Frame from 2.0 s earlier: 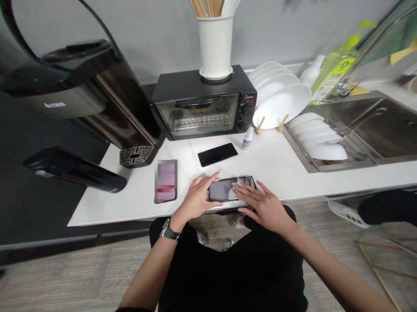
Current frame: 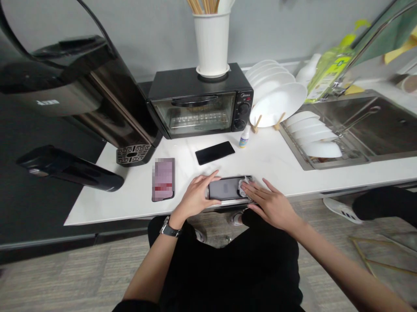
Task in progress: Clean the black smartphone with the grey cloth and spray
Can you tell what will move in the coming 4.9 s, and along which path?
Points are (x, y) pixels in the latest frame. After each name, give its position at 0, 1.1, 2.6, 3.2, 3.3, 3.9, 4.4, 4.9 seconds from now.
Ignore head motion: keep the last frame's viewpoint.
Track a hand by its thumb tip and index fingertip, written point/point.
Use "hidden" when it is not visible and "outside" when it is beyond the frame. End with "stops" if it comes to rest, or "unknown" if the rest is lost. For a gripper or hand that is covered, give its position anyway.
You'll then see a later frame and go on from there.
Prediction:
small grey cloth: (245, 186) (237, 188) (216, 188) (225, 183) (216, 187) (217, 189) (236, 183) (246, 183)
right hand: (251, 203)/(242, 187) (239, 205)/(230, 191) (207, 214)/(210, 191) (210, 213)/(217, 185) (200, 222)/(205, 192) (206, 222)/(206, 197) (223, 210)/(227, 183) (243, 200)/(239, 182)

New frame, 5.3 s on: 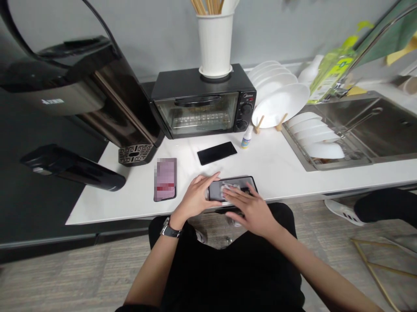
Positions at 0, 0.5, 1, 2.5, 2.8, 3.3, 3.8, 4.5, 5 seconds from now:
black smartphone with grey back: (231, 189) (232, 186) (231, 187) (230, 184) (234, 183) (232, 179) (233, 177) (230, 180) (230, 177)
small grey cloth: (229, 191) (218, 189) (216, 190) (244, 177) (229, 186) (235, 172) (239, 167) (239, 174) (242, 168)
left hand: (222, 205)/(220, 172) (219, 202)/(218, 172) (219, 200)/(218, 171) (223, 200)/(221, 170) (223, 197)/(220, 172) (227, 192)/(217, 172) (229, 191)/(218, 171) (222, 195)/(214, 175) (219, 183)/(220, 181)
right hand: (228, 212)/(222, 195) (215, 208)/(210, 194) (212, 208)/(207, 193) (235, 187)/(231, 179) (223, 197)/(221, 187) (223, 188)/(224, 174) (223, 192)/(227, 172) (238, 185)/(232, 177) (245, 175)/(239, 170)

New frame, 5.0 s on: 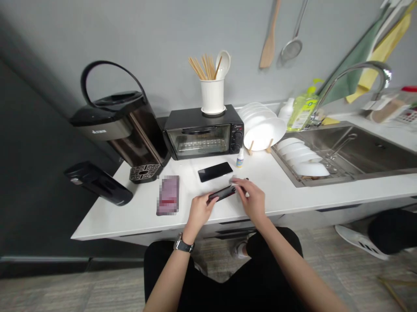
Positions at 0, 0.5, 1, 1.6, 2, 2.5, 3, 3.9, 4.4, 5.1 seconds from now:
small grey cloth: (235, 181) (232, 190) (230, 191) (234, 190) (209, 201) (212, 195) (215, 188) (222, 190) (228, 187) (237, 182)
left hand: (217, 198)/(218, 196) (215, 198)/(217, 202) (216, 199)/(217, 203) (217, 200)/(220, 199) (211, 202)/(213, 207) (212, 200)/(215, 205) (213, 200)/(216, 203) (214, 199)/(215, 203) (210, 201)/(213, 205) (217, 198)/(217, 202)
right hand: (238, 187)/(233, 184) (227, 192)/(230, 185) (224, 195)/(230, 187) (230, 191)/(233, 188) (209, 205)/(205, 195) (209, 201)/(206, 194) (214, 191)/(212, 192) (226, 184)/(225, 185) (211, 193)/(211, 193) (237, 177)/(235, 183)

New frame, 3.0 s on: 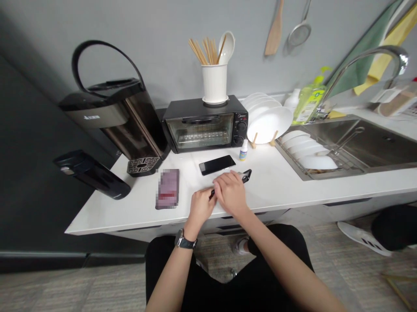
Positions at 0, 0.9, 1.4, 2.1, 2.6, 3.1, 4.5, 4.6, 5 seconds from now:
small grey cloth: (217, 180) (224, 183) (231, 179) (240, 174) (226, 184) (215, 189) (230, 174) (229, 181) (231, 181)
right hand: (216, 182)/(213, 184) (228, 176)/(228, 178) (213, 185)/(213, 186) (240, 169)/(238, 175) (226, 178)/(226, 183) (216, 185)/(213, 181) (230, 173)/(226, 178) (208, 187)/(205, 189) (234, 173)/(231, 179)

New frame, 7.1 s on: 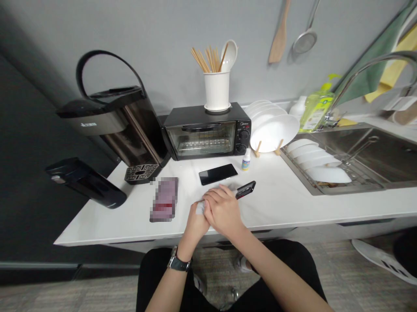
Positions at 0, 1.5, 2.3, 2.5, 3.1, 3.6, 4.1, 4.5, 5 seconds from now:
small grey cloth: (203, 206) (228, 191) (234, 184) (211, 201) (230, 190) (231, 190) (225, 190) (237, 181) (232, 183)
right hand: (209, 197)/(205, 197) (204, 200)/(201, 199) (234, 179)/(233, 187) (210, 195)/(210, 199) (203, 201)/(202, 200) (207, 198)/(204, 198) (213, 193)/(207, 192) (240, 177)/(235, 182) (235, 179)/(231, 184)

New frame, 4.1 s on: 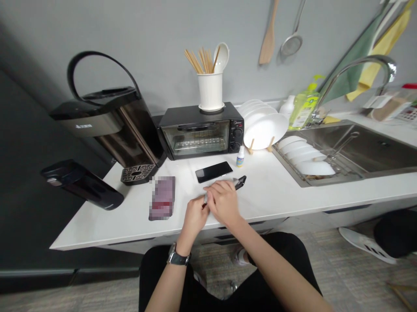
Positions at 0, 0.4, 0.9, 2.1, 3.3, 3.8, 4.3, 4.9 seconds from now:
black smartphone with grey back: (227, 189) (224, 192) (224, 192) (219, 183) hidden (217, 196) (217, 195) (221, 187)
small grey cloth: (222, 187) (232, 178) (228, 181) (231, 179) (217, 185) (238, 169) (239, 165) (228, 178)
left hand: (209, 200)/(210, 209) (216, 199)/(215, 205) (216, 198)/(213, 207) (223, 182)/(219, 179) (223, 190)/(224, 191) (221, 194)/(224, 200) stops
right hand: (210, 191)/(204, 190) (235, 175)/(230, 180) (230, 176)/(227, 181) (234, 178)/(224, 185) (212, 187)/(202, 177) (214, 186)/(204, 186) (214, 188)/(207, 188) (212, 184)/(215, 173)

